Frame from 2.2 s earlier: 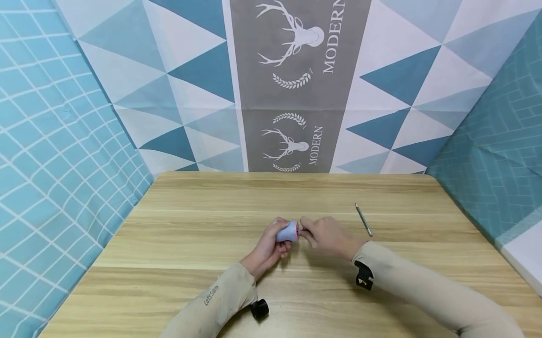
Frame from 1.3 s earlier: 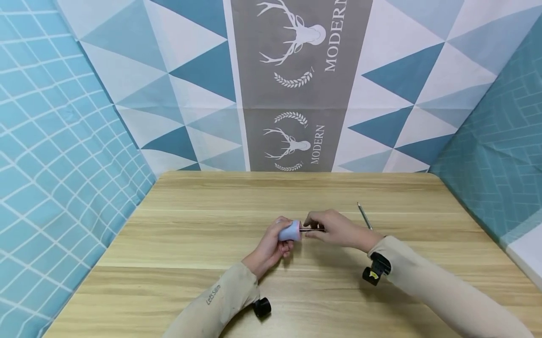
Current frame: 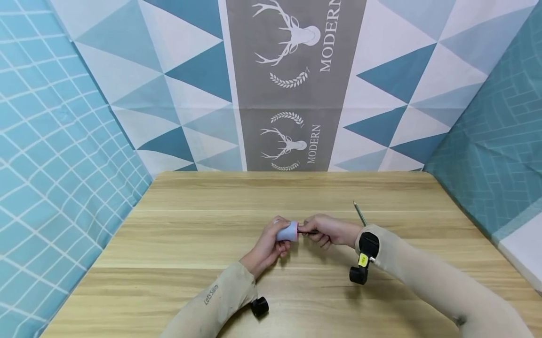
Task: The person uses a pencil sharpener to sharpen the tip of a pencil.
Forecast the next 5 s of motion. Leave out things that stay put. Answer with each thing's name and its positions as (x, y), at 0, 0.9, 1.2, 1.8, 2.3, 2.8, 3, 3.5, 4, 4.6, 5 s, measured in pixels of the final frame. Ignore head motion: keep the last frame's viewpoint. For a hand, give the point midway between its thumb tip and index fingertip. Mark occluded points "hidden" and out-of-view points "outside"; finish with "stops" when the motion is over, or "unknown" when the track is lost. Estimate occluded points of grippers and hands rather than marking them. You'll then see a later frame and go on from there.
black pencil: (311, 233) (301, 230) (303, 230) (308, 229) (300, 230) (307, 234) (309, 236) (308, 230) (300, 231) (309, 236) (306, 231)

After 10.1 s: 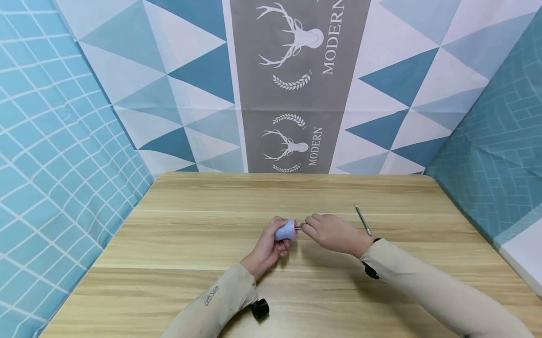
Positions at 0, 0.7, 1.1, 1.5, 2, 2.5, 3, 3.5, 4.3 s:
black pencil: (301, 228) (311, 235) (310, 235) (304, 231) (308, 234) (309, 236) (324, 234) (335, 212) (377, 215)
right hand: (305, 228) (302, 234) (298, 236) (300, 235) (300, 235) (303, 237) (318, 236) (329, 213) (372, 211)

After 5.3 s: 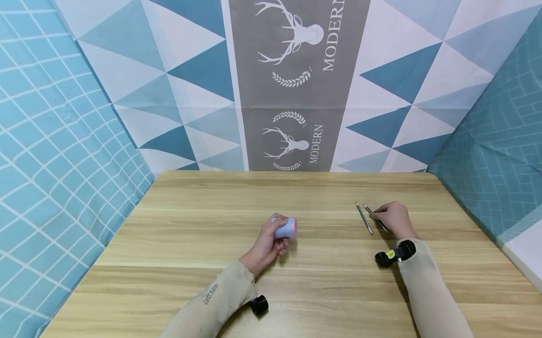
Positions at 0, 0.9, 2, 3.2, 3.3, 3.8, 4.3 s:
lavender pencil sharpener with pink top: (286, 228) (287, 228) (278, 213) (231, 193) (227, 195) (219, 205) (218, 209)
left hand: (282, 224) (282, 223) (270, 203) (224, 191) (220, 192) (214, 203) (213, 209)
right hand: (371, 217) (372, 213) (340, 207) (316, 233) (315, 236) (317, 238) (335, 221)

